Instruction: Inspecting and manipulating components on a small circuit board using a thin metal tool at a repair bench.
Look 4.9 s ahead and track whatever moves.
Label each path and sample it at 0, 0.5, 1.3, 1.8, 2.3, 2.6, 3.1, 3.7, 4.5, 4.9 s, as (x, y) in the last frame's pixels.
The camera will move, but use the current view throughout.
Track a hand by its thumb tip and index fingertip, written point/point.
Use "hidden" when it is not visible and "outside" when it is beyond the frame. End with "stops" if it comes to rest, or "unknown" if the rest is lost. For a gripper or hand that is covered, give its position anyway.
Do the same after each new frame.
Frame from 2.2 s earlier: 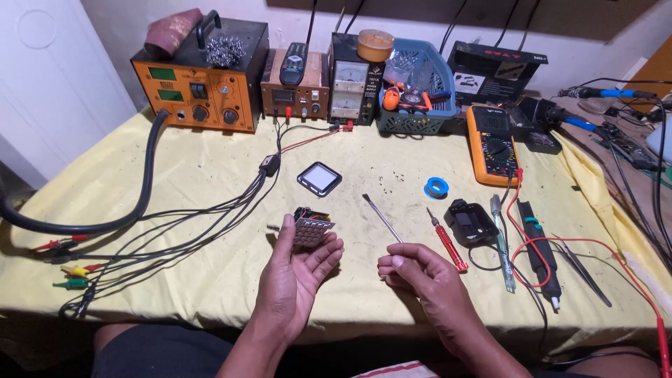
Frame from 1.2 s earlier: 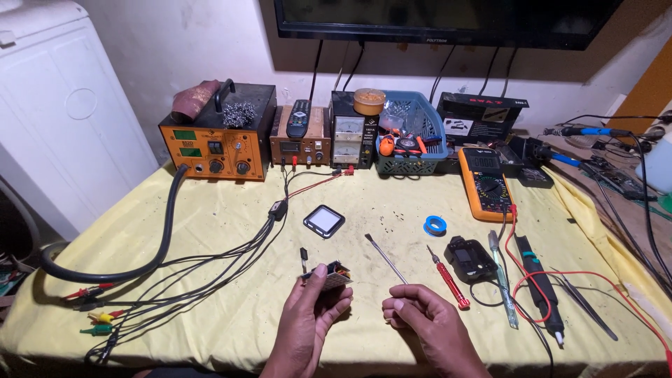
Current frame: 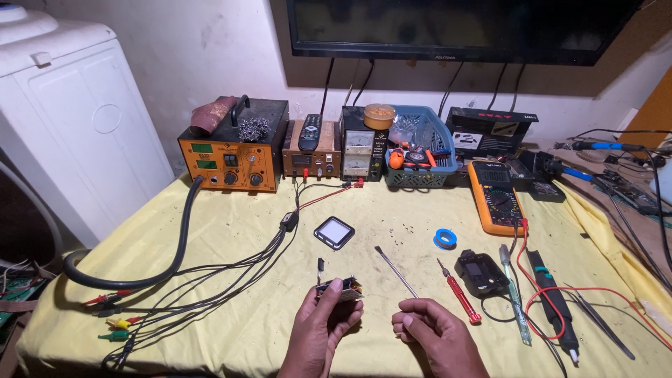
small LED circuit board assembly: (344, 291) (345, 290) (346, 290) (345, 289) (345, 290) (346, 290) (343, 289) (328, 287) stops
left hand: (337, 281)/(344, 287) (339, 279)/(344, 287) (339, 280)/(345, 286) (338, 281)/(345, 286) (339, 281)/(345, 286) (338, 281)/(344, 285) (334, 279)/(345, 285) (302, 276)/(343, 287) (298, 277)/(348, 290) (304, 277)/(346, 289)

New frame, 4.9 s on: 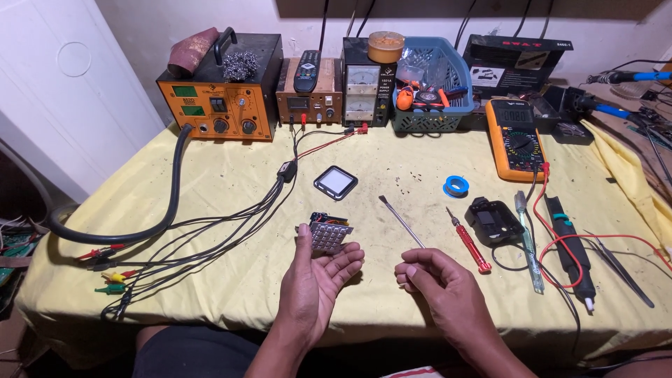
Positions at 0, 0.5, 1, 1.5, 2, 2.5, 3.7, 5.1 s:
small LED circuit board assembly: (328, 234) (328, 233) (322, 230) (315, 231) (328, 224) (377, 250) (379, 240) (379, 242)
left hand: (301, 226)/(346, 237) (301, 225)/(342, 235) (292, 225)/(342, 232) (290, 230)/(336, 231) (304, 219)/(342, 224) (355, 229)/(393, 265) (378, 246)/(383, 269) (370, 244)/(381, 264)
right hand: (407, 266)/(401, 260) (407, 265)/(400, 260) (408, 265)/(400, 260) (408, 266)/(401, 260) (407, 265)/(400, 259) (411, 255)/(397, 261) (391, 249)/(384, 262) (389, 251)/(383, 261)

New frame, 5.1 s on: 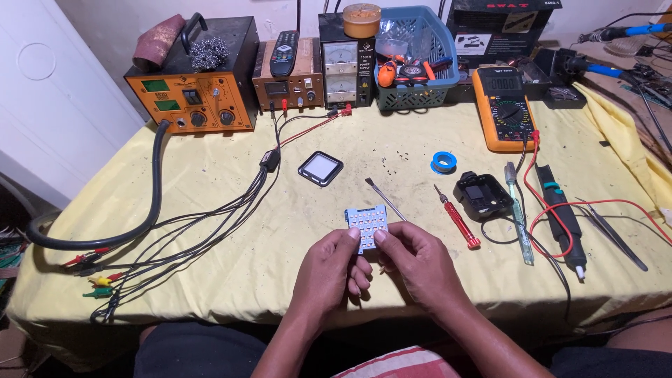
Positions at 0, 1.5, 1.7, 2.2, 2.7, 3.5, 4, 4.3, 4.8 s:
left hand: (356, 228)/(370, 247) (351, 229)/(367, 243) (351, 228)/(366, 245) (350, 226)/(371, 244) (348, 225)/(368, 245) (365, 242)/(374, 240) (359, 235)/(371, 239) (366, 244)/(371, 238) (361, 241)/(370, 230)
right hand: (377, 233)/(372, 243) (379, 235)/(374, 237) (387, 228)/(376, 237) (388, 225)/(372, 241) (388, 225)/(371, 239) (395, 224)/(380, 241) (384, 229)/(369, 234) (388, 228)/(372, 226) (387, 228)/(371, 221)

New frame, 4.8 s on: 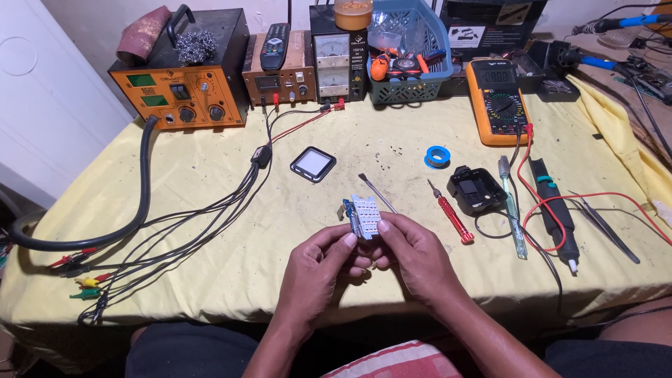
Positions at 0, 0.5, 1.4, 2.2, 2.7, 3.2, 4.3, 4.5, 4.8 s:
small LED circuit board assembly: (363, 218) (364, 218) (371, 218) (376, 221) (375, 222) (377, 230) (385, 226) stops
left hand: (354, 237)/(363, 225) (350, 237)/(363, 224) (366, 244)/(372, 229) (342, 233)/(333, 217) (338, 232)/(334, 206) (352, 226)/(342, 222) (375, 214)/(367, 215) (385, 213)/(376, 213) (385, 211)/(374, 214)
right hand: (381, 223)/(364, 217) (380, 224)/(368, 214) (373, 232)/(366, 218) (379, 228)/(369, 223) (380, 226)/(365, 227) (382, 227)/(364, 232) (391, 218)/(369, 232) stops

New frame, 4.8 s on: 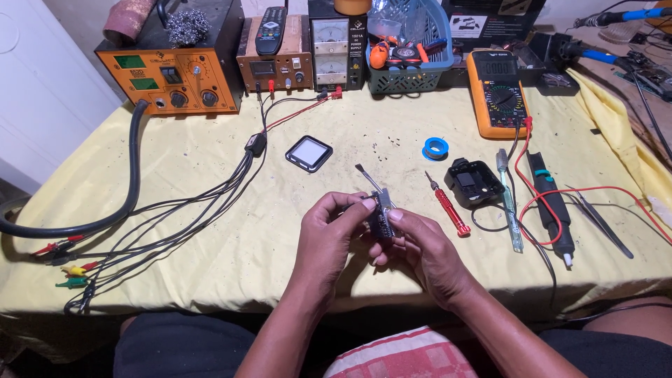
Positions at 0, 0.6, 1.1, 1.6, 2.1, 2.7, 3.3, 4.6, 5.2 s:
right hand: (390, 210)/(367, 222) (389, 211)/(367, 221) (397, 202)/(370, 227) (409, 195)/(372, 226) (409, 197)/(371, 226) (406, 198)/(371, 225) (405, 196)/(377, 229) (399, 198)/(373, 229) (399, 200)/(371, 227)

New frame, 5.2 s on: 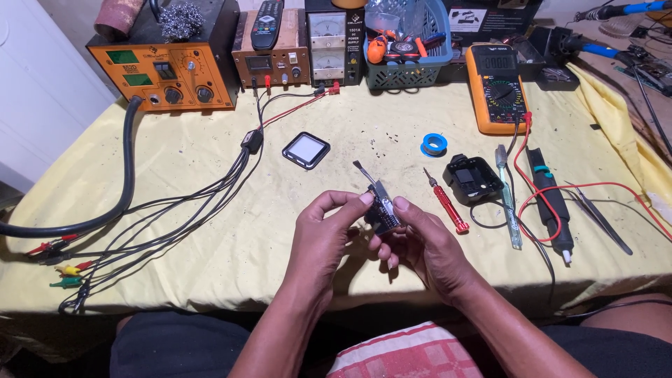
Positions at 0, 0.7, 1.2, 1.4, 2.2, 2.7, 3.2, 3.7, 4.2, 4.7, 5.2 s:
left hand: (383, 200)/(374, 202) (374, 201)/(376, 202) (372, 198)/(375, 198) (374, 197)/(376, 198) (360, 197)/(359, 196) (340, 217)/(344, 210) stops
right hand: (398, 197)/(369, 225) (396, 196)/(371, 223) (396, 196)/(371, 223) (396, 196)/(370, 223) (394, 197)/(370, 223) (394, 198)/(373, 224) (382, 202)/(369, 224) (377, 202)/(366, 224) stops

